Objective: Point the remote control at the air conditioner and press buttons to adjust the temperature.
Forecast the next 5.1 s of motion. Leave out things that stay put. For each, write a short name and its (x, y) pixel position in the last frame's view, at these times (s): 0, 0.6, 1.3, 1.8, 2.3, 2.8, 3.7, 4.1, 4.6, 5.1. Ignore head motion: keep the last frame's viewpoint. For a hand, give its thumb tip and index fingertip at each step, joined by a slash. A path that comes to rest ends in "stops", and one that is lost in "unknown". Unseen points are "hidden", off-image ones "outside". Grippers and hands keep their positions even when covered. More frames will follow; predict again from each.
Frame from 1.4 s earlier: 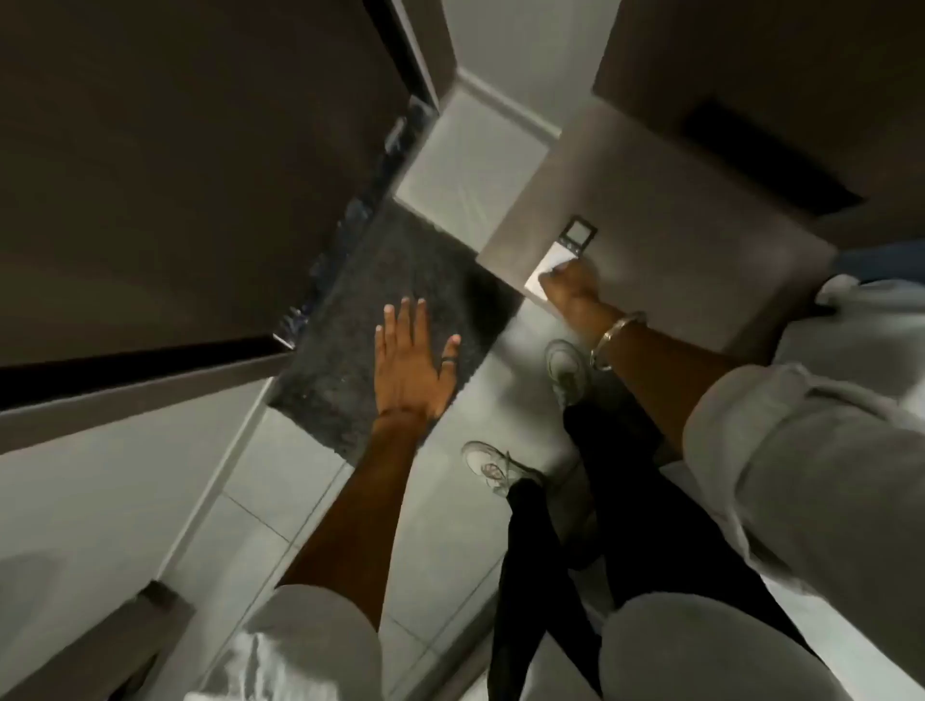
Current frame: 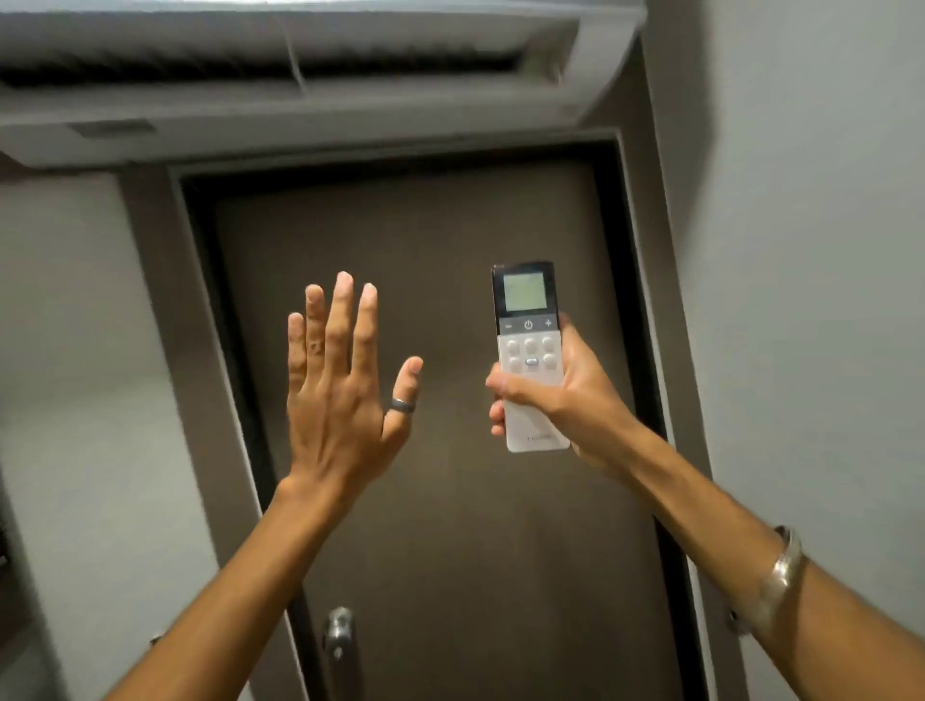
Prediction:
white air conditioner remote with black top: (530, 357) (432, 281) (454, 278) (454, 275) (483, 267) (494, 266) (504, 263) (504, 261) (512, 260) (514, 270)
left hand: (407, 359)/(357, 293) (313, 288)/(236, 202) (337, 277)/(267, 199) (353, 278)/(287, 204) (377, 268)/(309, 191) (382, 272)/(314, 194) (397, 273)/(335, 201) (399, 271)/(338, 197) stops
right hand: (491, 386)/(515, 339) (421, 267)/(409, 248) (441, 264)/(428, 243) (442, 261)/(430, 244) (471, 250)/(470, 226) (484, 246)/(479, 224) (506, 226)/(477, 254) (518, 216)/(489, 251) (523, 215)/(494, 247) (522, 224)/(495, 255)

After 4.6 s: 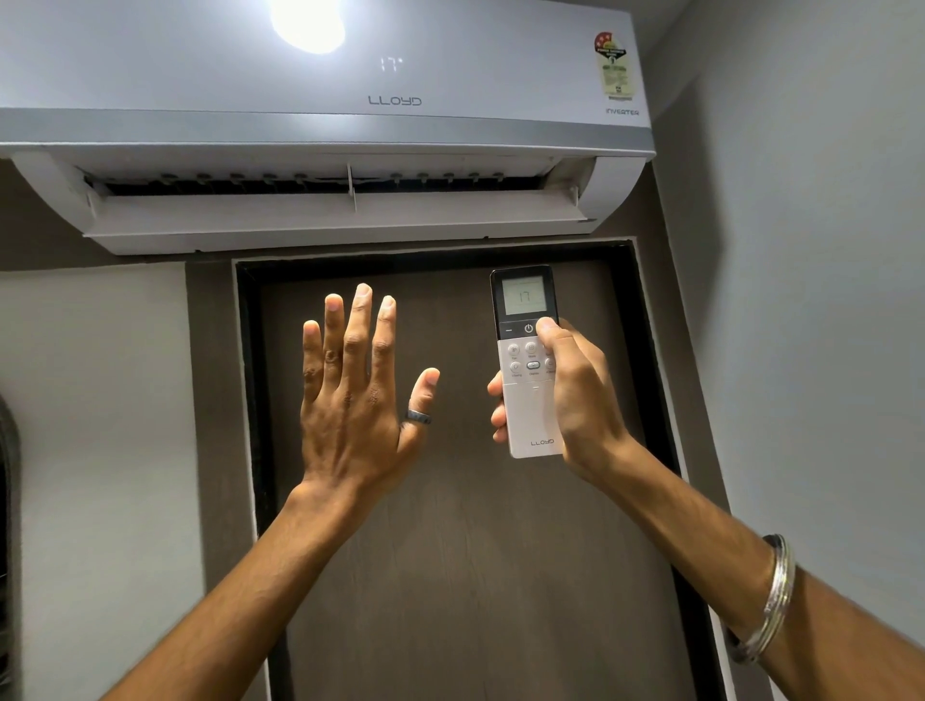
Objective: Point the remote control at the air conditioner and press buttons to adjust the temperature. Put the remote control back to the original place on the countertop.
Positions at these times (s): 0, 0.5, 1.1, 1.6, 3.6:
white air conditioner remote with black top: (529, 361) (530, 370) (530, 368) (522, 370) outside
left hand: (427, 364)/(377, 297) (429, 366)/(380, 300) (423, 365)/(374, 299) (419, 366)/(371, 300) outside
right hand: (540, 322)/(512, 347) (538, 330)/(513, 355) (536, 326)/(511, 353) (535, 329)/(509, 354) outside

